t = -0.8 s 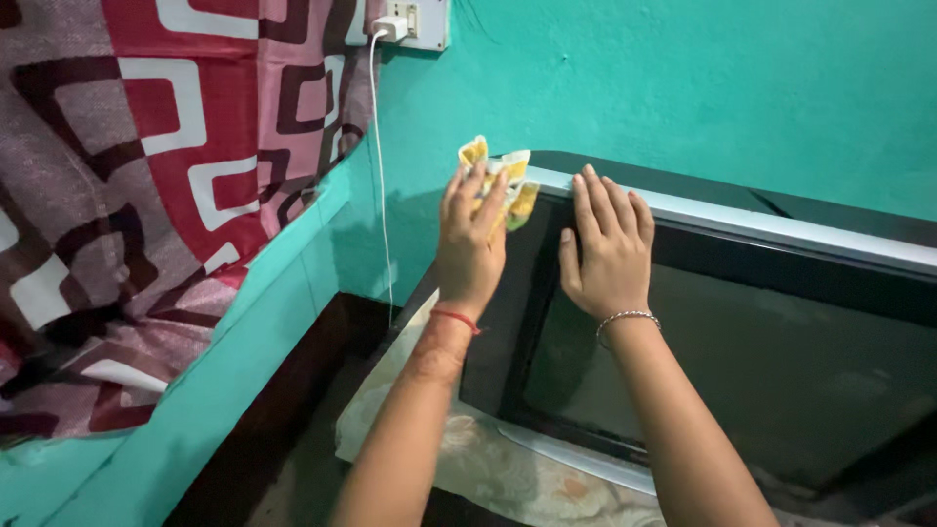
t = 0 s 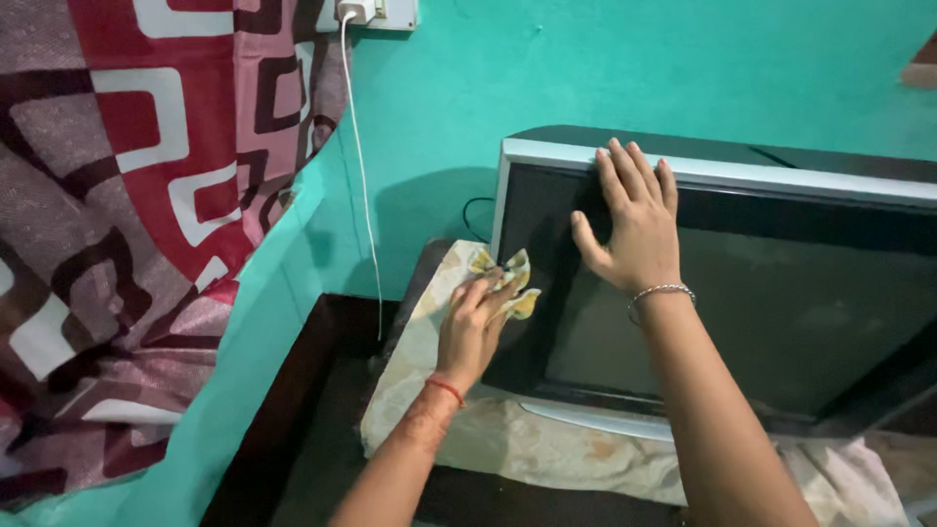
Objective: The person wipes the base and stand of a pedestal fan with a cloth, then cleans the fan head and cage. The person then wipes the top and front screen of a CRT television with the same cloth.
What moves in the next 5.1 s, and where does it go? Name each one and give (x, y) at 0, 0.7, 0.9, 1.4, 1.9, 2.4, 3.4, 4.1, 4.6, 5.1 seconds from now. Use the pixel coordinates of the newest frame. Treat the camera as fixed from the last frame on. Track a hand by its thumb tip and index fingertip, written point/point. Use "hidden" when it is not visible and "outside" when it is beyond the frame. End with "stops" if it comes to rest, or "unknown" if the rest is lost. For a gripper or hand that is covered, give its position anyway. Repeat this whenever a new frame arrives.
blue, yellow and white cloth: (505, 283) (611, 216) (595, 240) (558, 302) (549, 353) (529, 394) (514, 411) (579, 356) (619, 293) (597, 380)
left hand: (509, 310)/(518, 280) (568, 246)/(608, 213) (549, 261)/(589, 233) (517, 319)/(548, 301) (513, 365)/(535, 351) (501, 414)/(515, 396) (476, 433)/(491, 415) (557, 379)/(579, 361) (596, 316)/(628, 291) (568, 392)/(593, 375)
right hand: (578, 218)/(597, 151) (612, 254)/(623, 205) (604, 272)/(604, 229) (555, 334)/(557, 298) (548, 381)/(546, 352) (526, 424)/(525, 398) (522, 433)/(502, 414) (606, 386)/(591, 360) (636, 321)/(635, 284) (605, 403)/(600, 374)

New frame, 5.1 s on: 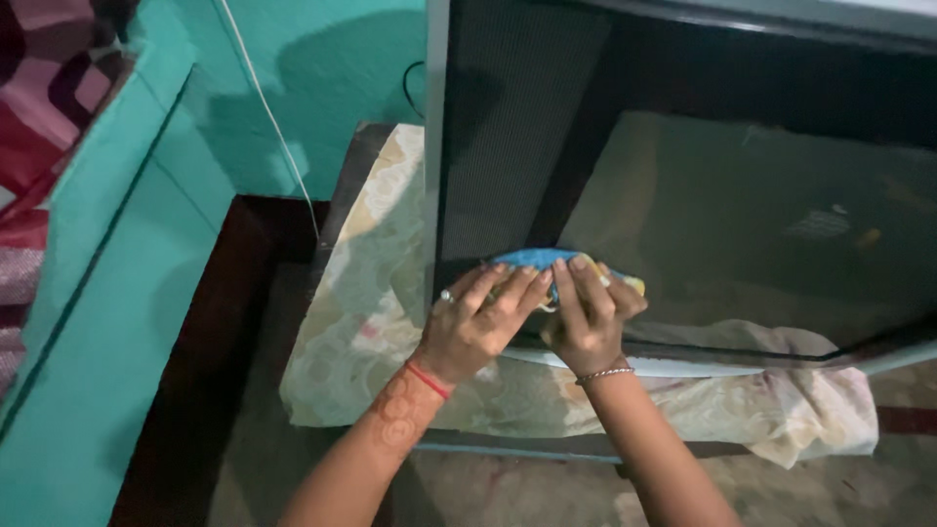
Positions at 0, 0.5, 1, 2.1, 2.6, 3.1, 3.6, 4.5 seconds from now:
blue, yellow and white cloth: (553, 275) (520, 329) (505, 319) (635, 140) (569, 247) (539, 302) (584, 265) (662, 195)
left hand: (518, 293)/(549, 275) (485, 350)/(506, 334) (475, 352)/(491, 325) (578, 180)/(631, 133) (531, 269)/(560, 247) (504, 332)/(524, 307) (554, 300)/(585, 272) (611, 238)/(663, 189)
right hand: (561, 296)/(557, 266) (531, 343)/(517, 324) (519, 345)/(501, 315) (625, 171)/(633, 121) (568, 256)/(564, 238) (550, 323)/(531, 298) (620, 312)/(594, 265) (649, 241)/(666, 186)

